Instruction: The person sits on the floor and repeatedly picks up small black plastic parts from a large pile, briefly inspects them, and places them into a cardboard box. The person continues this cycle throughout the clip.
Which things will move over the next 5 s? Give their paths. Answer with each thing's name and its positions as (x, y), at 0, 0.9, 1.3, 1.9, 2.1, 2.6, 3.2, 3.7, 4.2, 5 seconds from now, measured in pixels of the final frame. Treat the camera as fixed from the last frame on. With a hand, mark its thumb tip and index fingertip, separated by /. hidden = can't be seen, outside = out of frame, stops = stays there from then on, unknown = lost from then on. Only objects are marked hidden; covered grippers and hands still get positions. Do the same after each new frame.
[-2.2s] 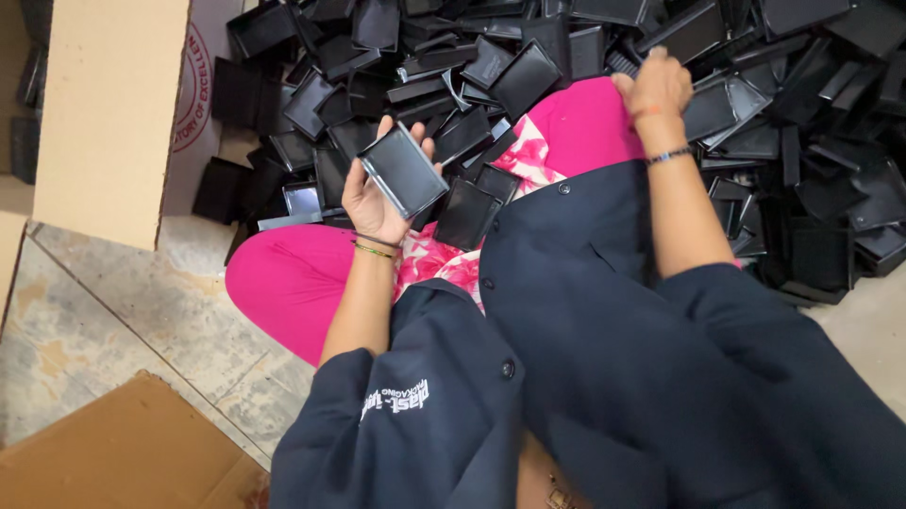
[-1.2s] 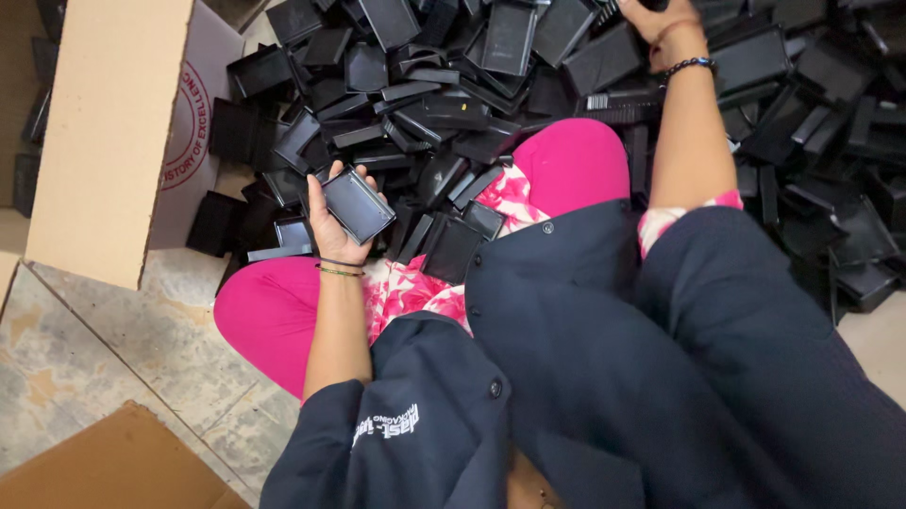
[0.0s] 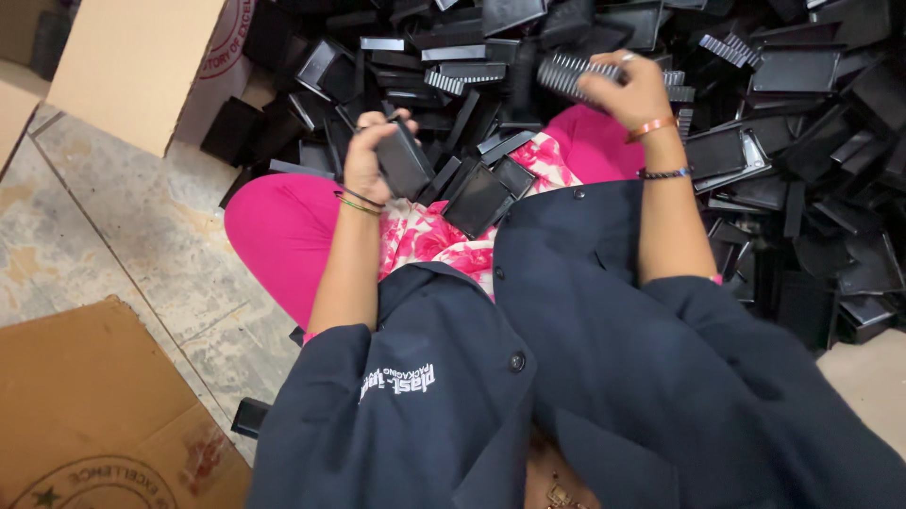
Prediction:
black plastic tray: (403, 158) (437, 150) (420, 175) (198, 190) (206, 341) (229, 310) (418, 156) (422, 163) hidden hidden
ribbed black plastic case: (578, 76) (488, 96) (528, 75) (477, 127) (491, 132) (489, 144) (434, 153) (428, 152) hidden hidden
black plastic lid with logo: hidden (447, 133) (427, 120) (193, 184) (213, 234) (252, 331) (284, 411) stops
left hand: (390, 126)/(379, 127) (442, 136)/(443, 129) (403, 134)/(414, 112) (241, 213)/(218, 220) (231, 351)/(203, 351) (232, 285)/(217, 297) (374, 118)/(414, 103) (415, 132)/(397, 140) (209, 22)/(178, 24) (391, 143)/(381, 138)
right hand: (581, 82)/(588, 60) (500, 130)/(504, 87) (535, 110)/(551, 61) (457, 120)/(464, 73) (483, 140)/(486, 98) (501, 168)/(483, 124) (424, 167)/(424, 127) (442, 169)/(439, 149) (468, 89)/(471, 61) (490, 135)/(464, 104)

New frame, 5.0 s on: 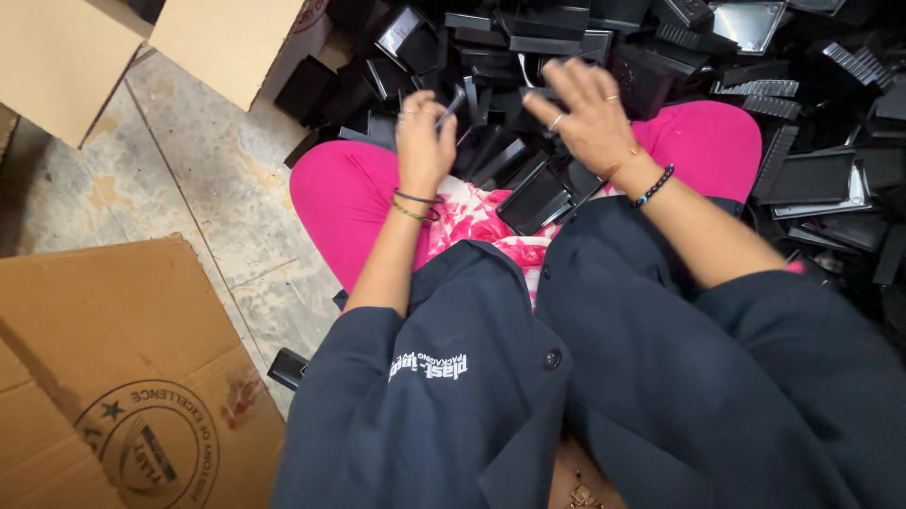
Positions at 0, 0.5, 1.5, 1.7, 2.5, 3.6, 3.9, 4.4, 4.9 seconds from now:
black plastic tray: (450, 110) (457, 118) (481, 129) (468, 133) hidden hidden hidden hidden hidden
ribbed black plastic case: hidden (531, 87) (498, 124) (479, 130) hidden hidden hidden hidden hidden
black plastic case: hidden hidden hidden hidden hidden (505, 107) (508, 111) (482, 128) hidden
left hand: (455, 120)/(446, 114) (422, 82)/(464, 77) (455, 95)/(483, 75) (435, 89)/(476, 93) outside (478, 78)/(490, 53) (478, 91)/(492, 59) (489, 129)/(482, 116) outside
right hand: (557, 125)/(537, 89) (532, 108)/(540, 79) (489, 137)/(500, 100) (480, 171)/(491, 114) (602, 67)/(615, 44) (512, 142)/(521, 93) (506, 151)/(512, 97) (490, 164)/(500, 119) (613, 89)/(613, 66)

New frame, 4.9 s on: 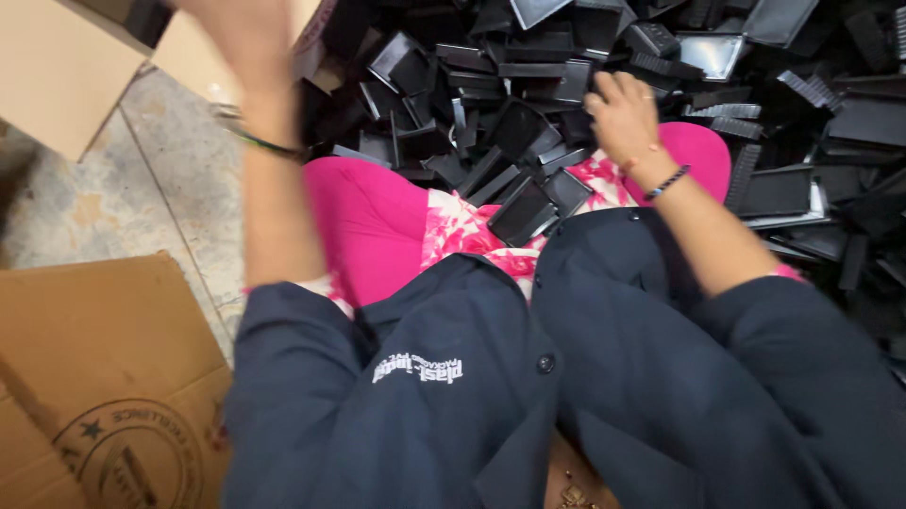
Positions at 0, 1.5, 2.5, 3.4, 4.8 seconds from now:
ribbed black plastic case: (600, 93) (482, 143) hidden hidden hidden
black plastic case: hidden hidden hidden (624, 107) (511, 118)
left hand: outside (447, 108)/(471, 95) (438, 84)/(423, 66) unknown
right hand: (592, 113)/(591, 91) (477, 176)/(486, 128) (545, 131)/(591, 108) (624, 100)/(636, 87) (535, 136)/(544, 102)

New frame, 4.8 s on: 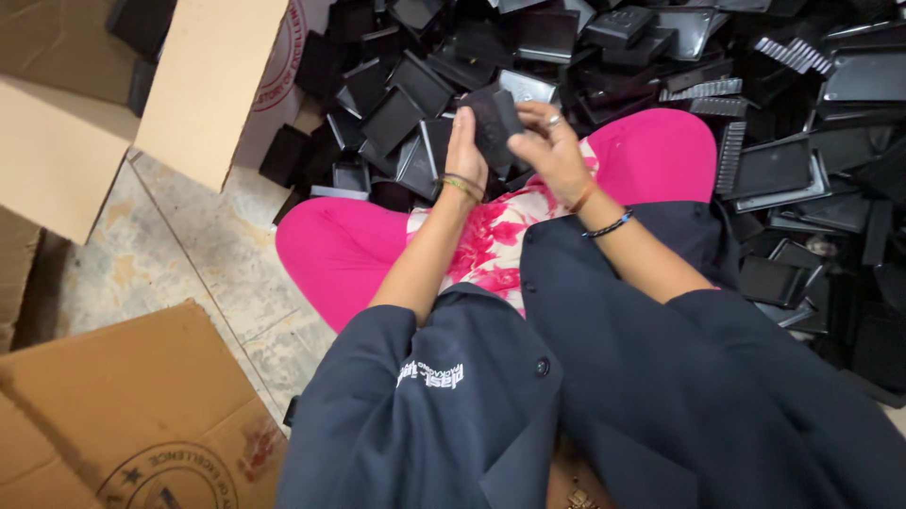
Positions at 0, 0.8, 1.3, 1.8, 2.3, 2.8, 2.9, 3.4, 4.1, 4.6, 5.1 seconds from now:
black plastic case: (494, 124) (471, 156) (463, 154) (429, 138) hidden hidden hidden hidden hidden hidden hidden
black plastic tray: hidden hidden hidden hidden hidden (549, 81) (494, 127) (448, 180) (462, 126) (456, 136) (441, 147)
black plastic case: hidden hidden hidden hidden hidden hidden hidden (494, 49) (486, 106) (465, 129) (443, 138)
left hand: (459, 102)/(474, 83) (413, 130)/(449, 100) (452, 139)/(445, 111) (425, 133)/(413, 98) (426, 112)/(394, 88) (465, 146)/(459, 118) (482, 145)/(480, 103) (433, 152)/(440, 139) (452, 102)/(469, 99) (442, 110)/(444, 94) (447, 133)/(428, 97)
right hand: (518, 141)/(523, 104) (475, 181)/(476, 139) (473, 181)/(474, 140) (482, 165)/(481, 147) (602, 64)/outside (577, 84)/(567, 65) (513, 131)/(502, 111) (497, 61)/(495, 39) (477, 139)/(494, 87) (463, 165)/(467, 114) (465, 156)/(467, 137)

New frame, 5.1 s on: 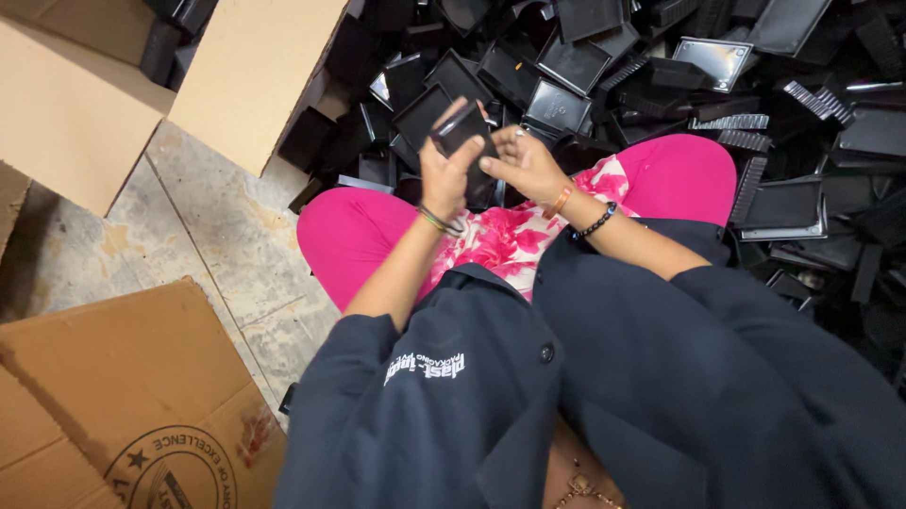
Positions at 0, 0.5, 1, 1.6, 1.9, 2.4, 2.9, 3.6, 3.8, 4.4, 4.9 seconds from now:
black plastic tray: hidden hidden (514, 62) (476, 119) (466, 132) (472, 133) (456, 128) (458, 146) (460, 149) hidden hidden
ribbed black plastic case: hidden hidden (588, 88) (506, 116) (500, 132) (506, 101) (478, 139) (469, 136) (470, 143) hidden hidden
left hand: (475, 134)/(459, 96) (460, 56)/(466, 32) (502, 68)/(497, 46) (444, 82)/(480, 75) (419, 91)/(459, 81) (422, 97)/(463, 102) (414, 99)/(442, 90) (432, 115)/(466, 102) (436, 116)/(463, 102) unknown
right hand: (486, 158)/(488, 139) (574, 53)/(599, 30) (554, 138)/(583, 116) (501, 140)/(521, 94) (488, 158)/(495, 118) (509, 141)/(520, 100) (483, 175)/(491, 128) (482, 158)/(487, 120) (478, 174)/(484, 133) (504, 114)/(508, 103) (486, 139)/(503, 124)

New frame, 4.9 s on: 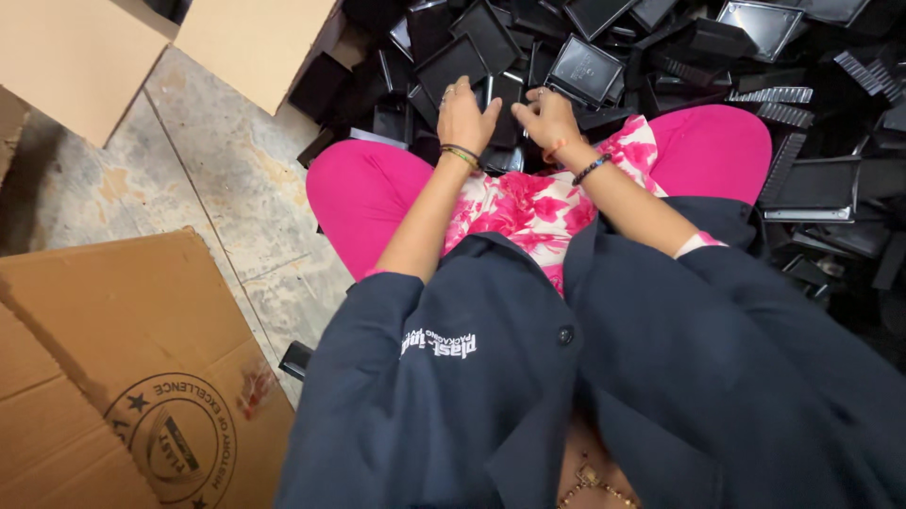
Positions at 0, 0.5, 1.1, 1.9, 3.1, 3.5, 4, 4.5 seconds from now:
left hand: (498, 93)/(465, 68) (480, 87)/(474, 69) (481, 131)/(475, 113) (329, 223)/(315, 223) (358, 120)/(392, 112) (372, 98)/(374, 91) (369, 120)/(353, 108) (471, 151)/(452, 113)
right hand: (504, 103)/(522, 89) (515, 96)/(519, 89) (492, 112)/(491, 99) (486, 165)/(464, 139) (497, 119)/(486, 88) unknown

